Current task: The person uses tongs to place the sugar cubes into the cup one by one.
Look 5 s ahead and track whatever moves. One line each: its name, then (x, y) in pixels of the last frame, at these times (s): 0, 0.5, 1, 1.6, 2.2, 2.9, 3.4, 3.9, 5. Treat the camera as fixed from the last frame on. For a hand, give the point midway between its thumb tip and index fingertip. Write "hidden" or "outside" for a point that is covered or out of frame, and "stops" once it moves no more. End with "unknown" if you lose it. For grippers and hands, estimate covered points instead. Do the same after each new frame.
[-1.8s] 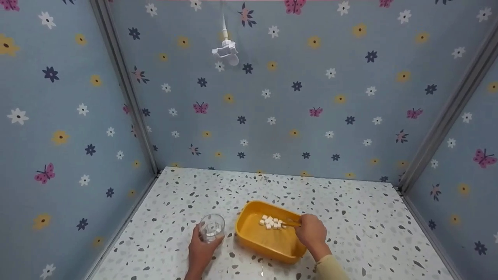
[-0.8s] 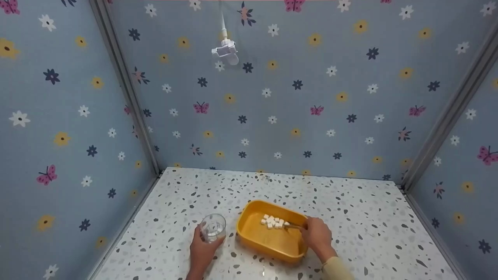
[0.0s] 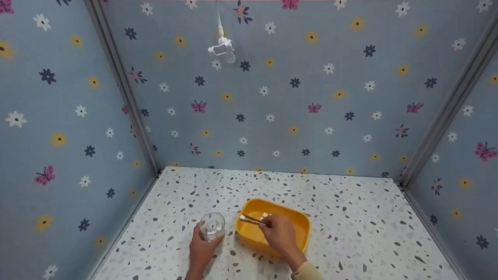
small metal tongs: (254, 221) (226, 221) (227, 221) (273, 218) (288, 223) (290, 225) (278, 220) (238, 217) (251, 219)
white sugar cube: hidden hidden hidden hidden (278, 223) (278, 223) (265, 215) (225, 214) hidden
right hand: (253, 220) (229, 221) (230, 220) (271, 217) (288, 220) (289, 223) (276, 218) (239, 216) (251, 218)

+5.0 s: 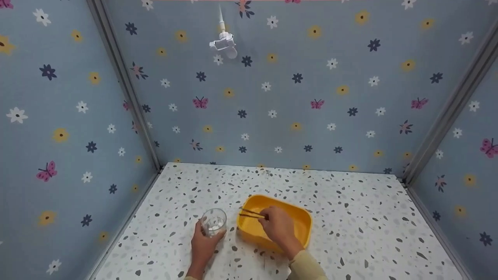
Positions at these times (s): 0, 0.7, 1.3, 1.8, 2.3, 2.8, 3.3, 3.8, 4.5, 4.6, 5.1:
small metal tongs: (253, 215) (289, 221) (289, 222) (287, 216) (253, 215) (230, 218) (231, 217) (271, 214) (291, 217) stops
white sugar cube: hidden (277, 218) (278, 219) (276, 212) (240, 211) (217, 216) hidden hidden hidden hidden hidden
right hand: (253, 214) (288, 219) (288, 220) (286, 215) (252, 214) (230, 216) (233, 216) (270, 213) (290, 214) stops

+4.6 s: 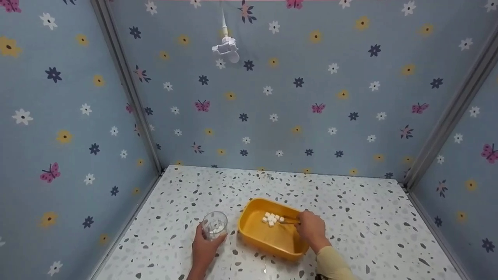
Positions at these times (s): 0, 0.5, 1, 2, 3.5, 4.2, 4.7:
small metal tongs: (292, 221) (292, 221) (286, 219) (227, 223) (281, 225) stops
white sugar cube: (282, 219) (282, 220) (274, 215) (215, 220) hidden hidden hidden
right hand: (291, 218) (291, 220) (285, 217) (228, 221) (281, 224) stops

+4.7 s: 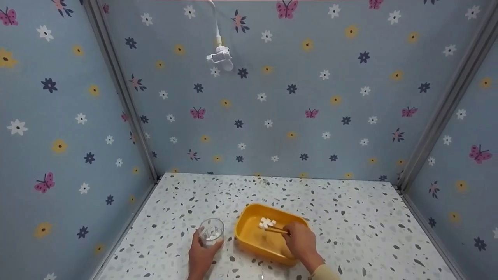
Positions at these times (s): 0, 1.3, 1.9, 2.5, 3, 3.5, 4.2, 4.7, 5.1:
small metal tongs: (277, 230) (229, 229) (260, 219) (276, 225) (280, 229) (280, 228) (250, 221) (229, 224) (228, 227)
white sugar cube: hidden hidden hidden hidden (271, 226) (270, 226) (238, 216) (217, 221) hidden
right hand: (276, 228) (229, 228) (258, 219) (276, 223) (278, 226) (279, 229) (250, 221) (230, 223) (228, 227)

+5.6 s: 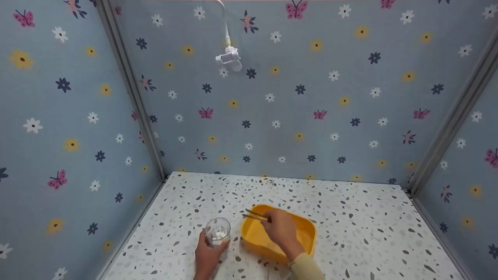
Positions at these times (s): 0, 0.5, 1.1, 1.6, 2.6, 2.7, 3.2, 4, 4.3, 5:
small metal tongs: (256, 215) (288, 221) (291, 225) (291, 222) (237, 226) (235, 226) (239, 225) (273, 223) (276, 227) (271, 223)
white sugar cube: hidden hidden (281, 223) (280, 220) (225, 224) hidden hidden hidden hidden hidden
right hand: (256, 216) (289, 220) (290, 224) (290, 222) (237, 226) (236, 226) (239, 226) (272, 221) (275, 226) (272, 223)

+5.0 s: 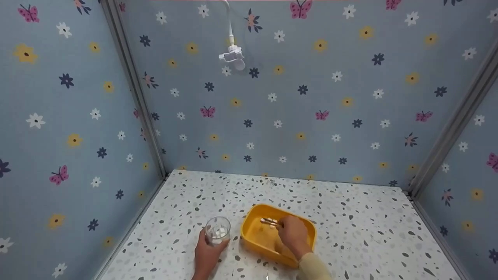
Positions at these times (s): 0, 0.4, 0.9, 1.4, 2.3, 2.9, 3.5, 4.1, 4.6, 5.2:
small metal tongs: (272, 222) (252, 220) (230, 229) (238, 227) (284, 227) (280, 229) (274, 225) (239, 223) (230, 228) (244, 224)
white sugar cube: (262, 220) (242, 216) hidden hidden hidden hidden hidden hidden hidden hidden
white sugar cube: hidden hidden (273, 225) (273, 225) (273, 225) (271, 227) (264, 221) (226, 219) (217, 225) hidden
right hand: (272, 222) (253, 221) (231, 230) (239, 226) (282, 225) (280, 228) (273, 225) (239, 222) (231, 227) (245, 224)

